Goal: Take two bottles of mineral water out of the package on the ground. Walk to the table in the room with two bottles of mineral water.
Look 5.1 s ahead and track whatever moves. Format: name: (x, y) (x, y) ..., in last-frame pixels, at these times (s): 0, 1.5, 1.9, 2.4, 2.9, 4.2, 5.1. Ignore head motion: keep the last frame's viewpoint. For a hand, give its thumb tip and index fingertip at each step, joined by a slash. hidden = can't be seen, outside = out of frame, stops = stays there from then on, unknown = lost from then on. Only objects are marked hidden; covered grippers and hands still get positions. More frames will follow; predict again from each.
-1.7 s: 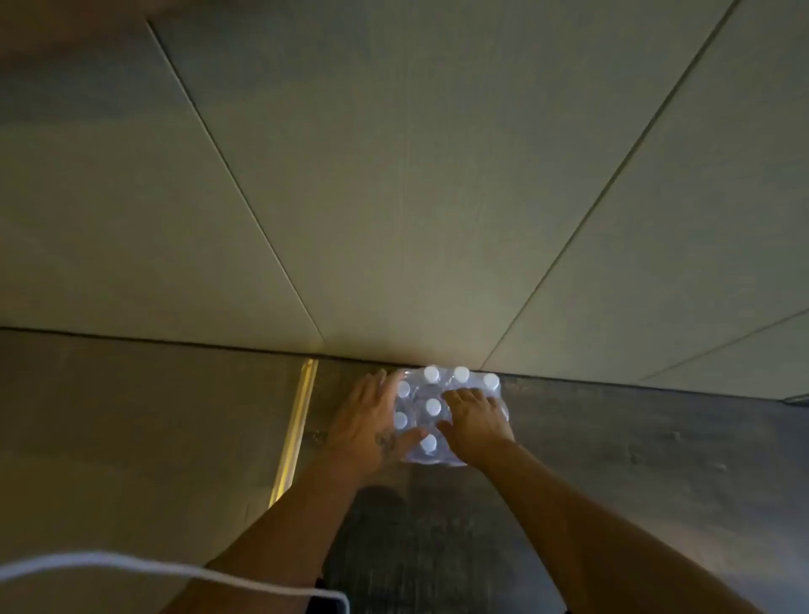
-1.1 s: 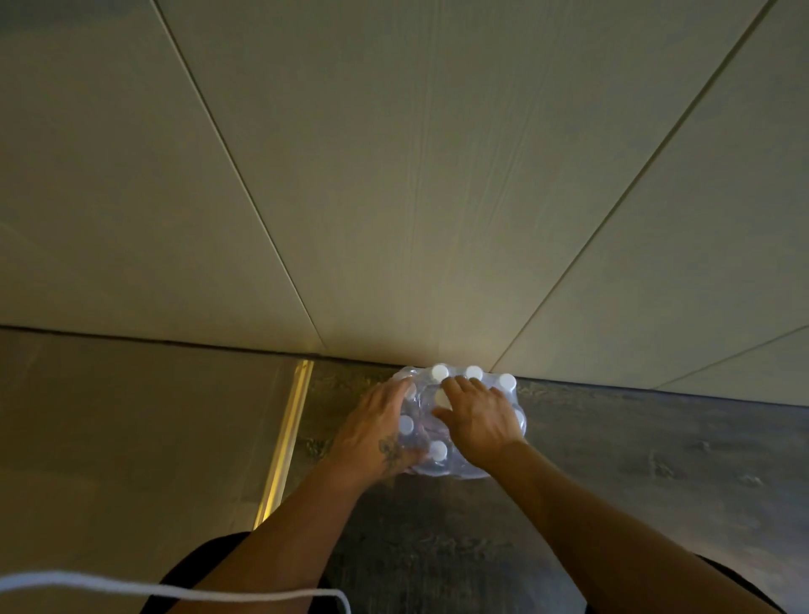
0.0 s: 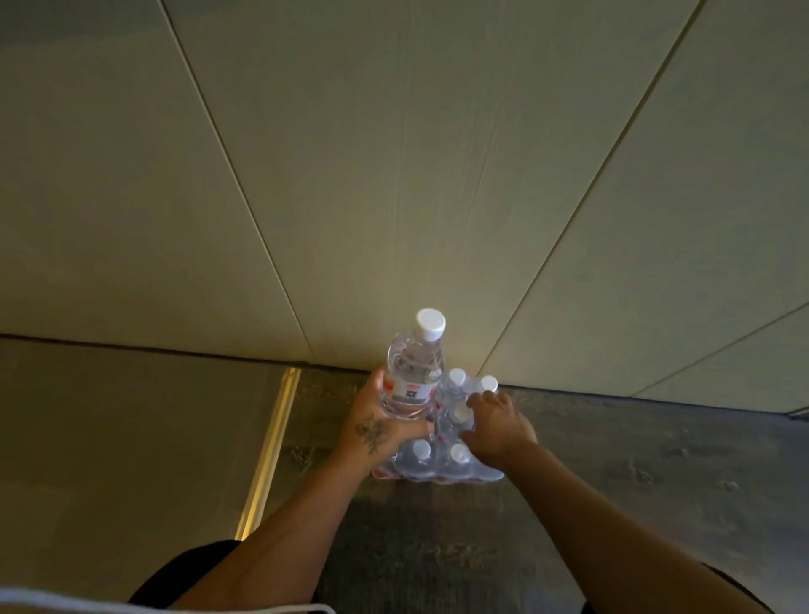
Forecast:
clear water bottle with red and white label: (412, 371) (417, 373) (439, 380) (442, 380) (517, 250) hidden hidden
clear water bottle with red and white label: (460, 420) (491, 366) (495, 357) (511, 352) (721, 311) hidden hidden
left hand: (436, 426)/(406, 374) (464, 451)/(441, 404) (469, 473)/(452, 448) (485, 470)/(457, 403) (667, 415)/(515, 322) unknown
right hand: (455, 427)/(466, 399) (511, 307)/(514, 313) (480, 366)/(486, 303) (480, 410)/(484, 369) (678, 407)/(647, 337) unknown

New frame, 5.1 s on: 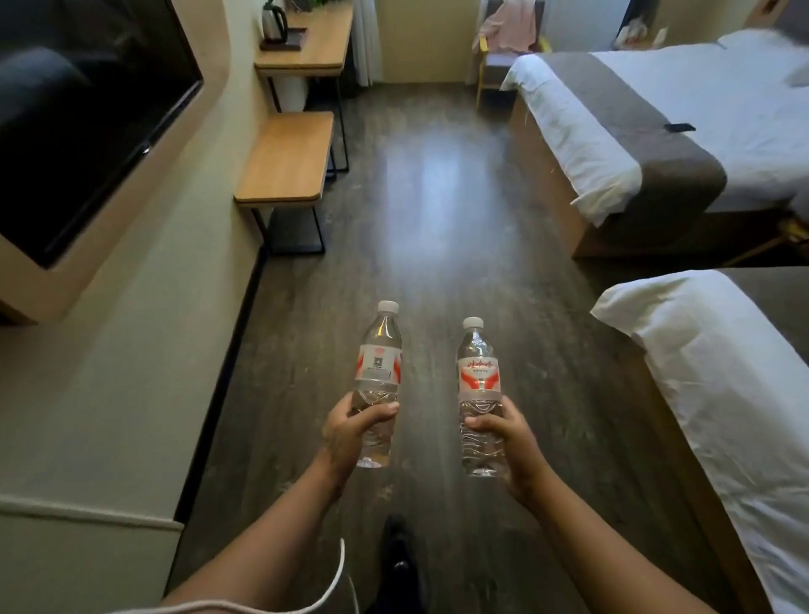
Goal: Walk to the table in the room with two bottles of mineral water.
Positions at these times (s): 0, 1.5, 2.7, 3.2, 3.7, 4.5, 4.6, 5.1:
clear water bottle with red and white label: (377, 385) (360, 71) (369, 15) outside outside outside outside outside
clear water bottle with red and white label: (479, 398) (402, 74) (398, 14) outside outside outside outside outside
left hand: (394, 408)/(388, 394) (366, 68)/(365, 82) (375, 14)/(374, 23) outside/(376, 1) outside outside outside outside
right hand: (466, 425)/(471, 401) (395, 74)/(400, 88) (393, 13)/(396, 23) outside/(394, 4) outside outside outside outside

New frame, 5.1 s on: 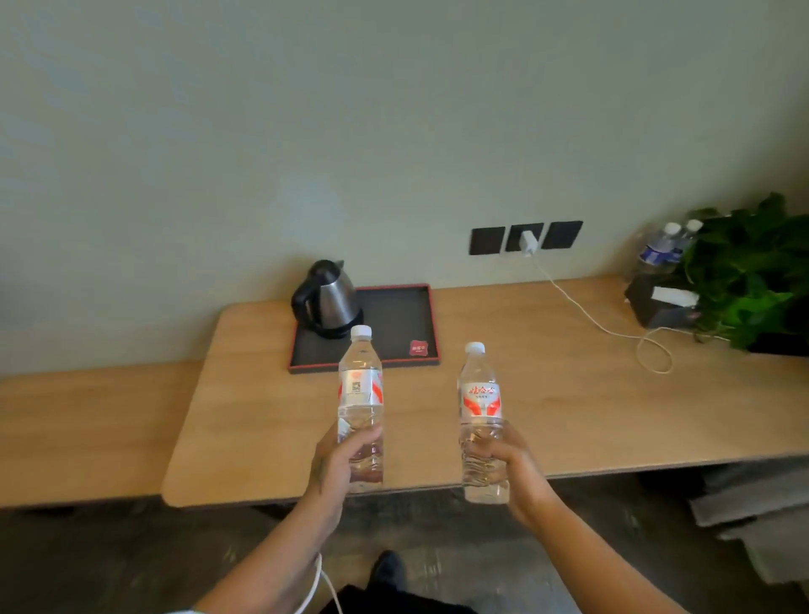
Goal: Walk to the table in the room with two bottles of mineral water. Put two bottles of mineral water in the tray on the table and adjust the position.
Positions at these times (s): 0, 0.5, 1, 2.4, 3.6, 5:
clear water bottle with red and white label: (360, 408) (358, 356) (379, 249) (397, 285) (391, 268) (397, 266)
clear water bottle with red and white label: (482, 422) (443, 369) (420, 254) (422, 279) (417, 267) (419, 266)
left hand: (378, 431)/(369, 421) (374, 373)/(369, 380) (393, 267)/(382, 250) (405, 302)/(392, 285) (391, 253)/(387, 249) (397, 252)/(387, 247)
right hand: (472, 455)/(470, 430) (434, 399)/(437, 381) (413, 277)/(419, 253) (411, 295)/(418, 270) (415, 244)/(419, 240) (416, 246)/(423, 242)

